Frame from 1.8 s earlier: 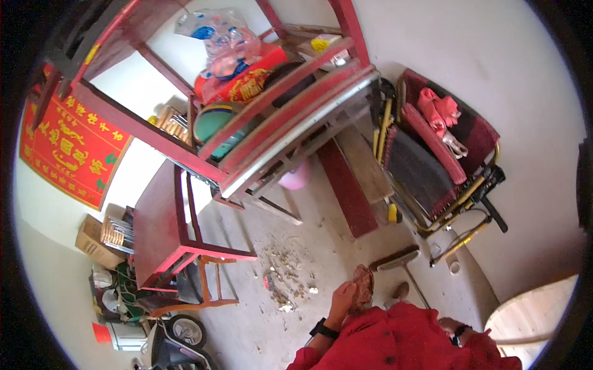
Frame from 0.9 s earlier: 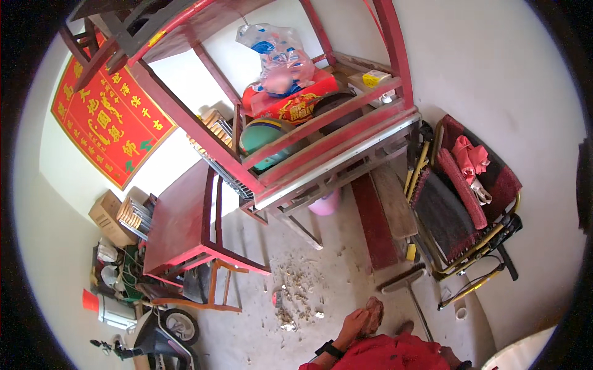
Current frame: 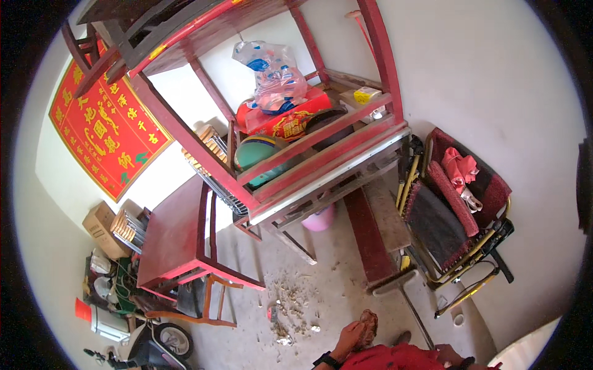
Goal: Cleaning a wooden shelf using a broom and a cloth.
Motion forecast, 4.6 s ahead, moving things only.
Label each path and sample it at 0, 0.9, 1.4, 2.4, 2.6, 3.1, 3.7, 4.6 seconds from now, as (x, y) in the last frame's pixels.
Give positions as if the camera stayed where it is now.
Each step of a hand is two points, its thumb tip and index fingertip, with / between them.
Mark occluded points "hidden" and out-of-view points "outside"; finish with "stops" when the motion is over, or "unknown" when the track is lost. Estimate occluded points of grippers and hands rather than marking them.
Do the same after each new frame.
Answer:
broom with brown bristles and metal handle: (408, 300) (365, 308) (333, 306) (313, 275) (307, 244) (307, 174) (328, 101) (316, 59)
red floral cloth: (368, 327) (375, 345) (364, 323) (348, 295) (348, 287) (330, 245) (349, 168) (340, 123)
left hand: (363, 325)/(365, 325) (378, 339)/(380, 342) (357, 317)/(364, 317) (344, 290)/(346, 294) (341, 268)/(341, 270) (332, 202)/(328, 208) (345, 112)/(344, 121) (335, 75)/(339, 78)
right hand: (430, 355)/(431, 350) (427, 366)/(422, 358) (422, 363)/(415, 354) (442, 352)/(439, 350) (435, 349)/(432, 348) (411, 342)/(416, 335) (408, 299)/(406, 293) (367, 194)/(368, 190)

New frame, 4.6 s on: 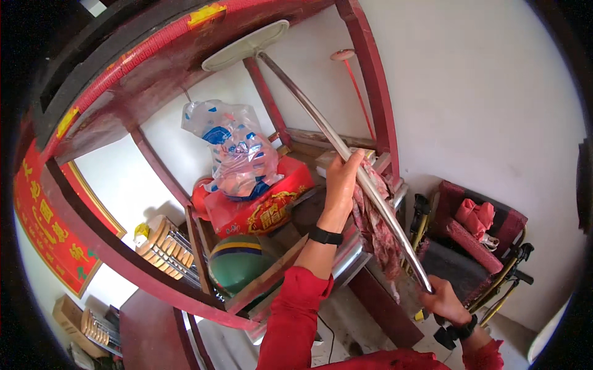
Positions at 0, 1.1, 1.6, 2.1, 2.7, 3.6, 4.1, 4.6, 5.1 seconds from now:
broom with brown bristles and metal handle: (322, 125) (248, 127) (232, 153) (210, 200) (271, 206) (339, 231) (351, 257) (332, 279) (336, 267)
red floral cloth: (377, 222) (306, 204) (311, 216) (293, 273) (376, 308) (285, 276) (218, 258) (265, 222) (287, 203)
left hand: (359, 150)/(361, 153) (279, 154)/(280, 158) (274, 172)/(278, 176) (255, 215)/(266, 221) (377, 269)/(377, 275) (270, 262)/(262, 243) (185, 208)/(187, 197) (287, 175)/(281, 165) (253, 196)/(248, 190)
right hand: (421, 297)/(417, 290) (293, 192)/(294, 192) (336, 253)/(337, 252) (402, 319)/(400, 316) (410, 319)/(410, 308) (430, 320)/(429, 316) (449, 327)/(448, 323) (435, 336)/(433, 330) (431, 339)/(429, 333)

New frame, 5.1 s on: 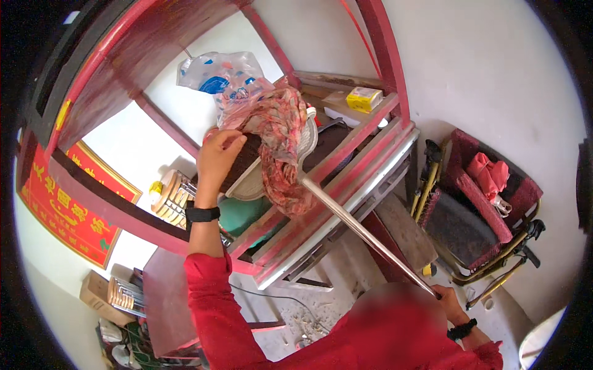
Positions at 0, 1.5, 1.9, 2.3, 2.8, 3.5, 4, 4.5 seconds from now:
broom with brown bristles and metal handle: (338, 211) (355, 216) (346, 222) (346, 224) (343, 230) (337, 236) (330, 249) (351, 219)
red floral cloth: (278, 143) (259, 160) (265, 174) (265, 180) (261, 189) (255, 192) (256, 183) (256, 148)
left hand: (242, 139)/(237, 134) (189, 137)/(186, 140) (257, 132)/(250, 134) (271, 124)/(270, 124) (255, 122)/(256, 117) (253, 126)/(251, 126) (250, 90)/(251, 92) (348, 156)/(349, 152)
right hand: (428, 302)/(428, 294) (428, 315)/(429, 310) (429, 317)/(429, 311) (428, 319)/(429, 313) (427, 319)/(426, 313) (427, 320)/(425, 311) (424, 318)/(422, 308) (427, 303)/(426, 296)

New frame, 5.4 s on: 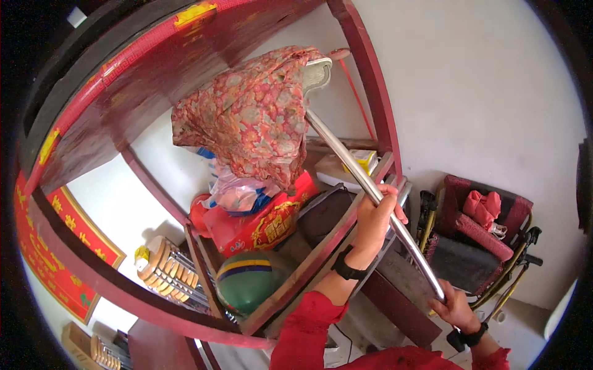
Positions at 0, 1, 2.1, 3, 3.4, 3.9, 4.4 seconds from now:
broom with brown bristles and metal handle: (347, 159) (413, 122) (414, 99) (377, 94) (378, 92) (375, 102) (347, 143)
red floral cloth: (248, 116) (280, 71) (277, 62) (254, 69) (256, 71) (257, 70) (255, 98)
left hand: (392, 194)/(395, 191) (454, 123)/(451, 124) (446, 103)/(444, 105) (403, 94)/(402, 96) (400, 86)/(404, 94) (395, 94)/(398, 101) (345, 121)/(350, 122)
right hand: (433, 302)/(435, 285) (509, 315)/(513, 305) (510, 311)/(511, 307) (500, 308)/(503, 301) (507, 314)/(509, 309) (504, 314)/(506, 312) (460, 311)/(462, 306)

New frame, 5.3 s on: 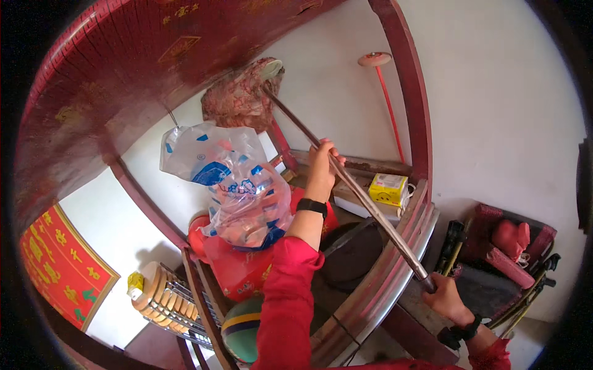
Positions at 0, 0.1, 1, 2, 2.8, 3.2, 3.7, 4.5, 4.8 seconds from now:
broom with brown bristles and metal handle: (329, 162) (319, 159) (287, 155) (327, 157) (373, 153) (380, 162) (382, 209) (380, 209) (375, 227)
red floral cloth: (239, 97) (240, 106) (221, 104) (277, 113) (334, 107) (353, 118) (355, 216) (344, 212) (333, 209)
left hand: (331, 144)/(328, 142) (319, 144)/(317, 144) (289, 139)/(284, 138) (357, 181)/(345, 171) (452, 228)/(436, 210) (484, 270)/(471, 249) (492, 321)/(490, 306) (342, 205)/(339, 206) (327, 211)/(322, 215)
right hand: (425, 296)/(427, 287) (417, 287)/(419, 279) (356, 251)/(359, 245) (419, 311)/(419, 303) (466, 328)/(470, 326) (478, 339)/(481, 336) (485, 357)/(490, 347) (464, 362)/(466, 362) (460, 369)/(462, 368)

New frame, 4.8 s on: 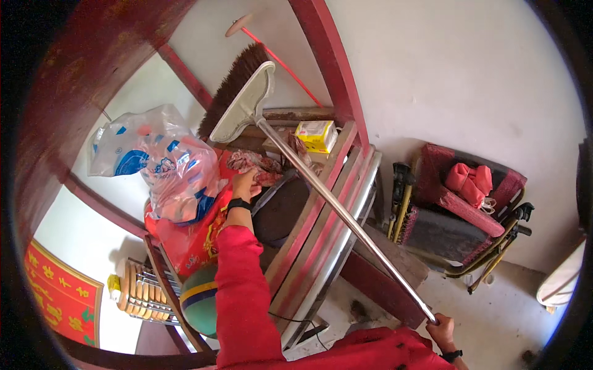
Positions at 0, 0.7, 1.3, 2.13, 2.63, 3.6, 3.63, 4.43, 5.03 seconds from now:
broom with brown bristles and metal handle: (310, 177) (307, 175) (328, 189) (331, 218) (331, 218) (318, 196) (317, 194) (326, 201) (361, 192)
red floral cloth: (259, 166) (248, 168) (228, 150) (333, 170) (317, 171) (316, 169) (316, 169) (297, 168) (298, 144)
left hand: (253, 169)/(252, 174) (228, 154)/(229, 155) (173, 102)/(173, 103) (365, 129)/(355, 132) (272, 150)/(267, 144) (278, 152)/(274, 150) (279, 152)/(275, 150) (249, 134)/(249, 133) (218, 73)/(215, 72)
right hand: (428, 325)/(432, 323) (425, 324)/(429, 320) (441, 327)/(443, 325) (435, 337)/(437, 335) (426, 341)/(426, 341) (374, 299)/(378, 280) (371, 296)/(376, 277) (394, 288)/(396, 280) (419, 299)/(420, 293)

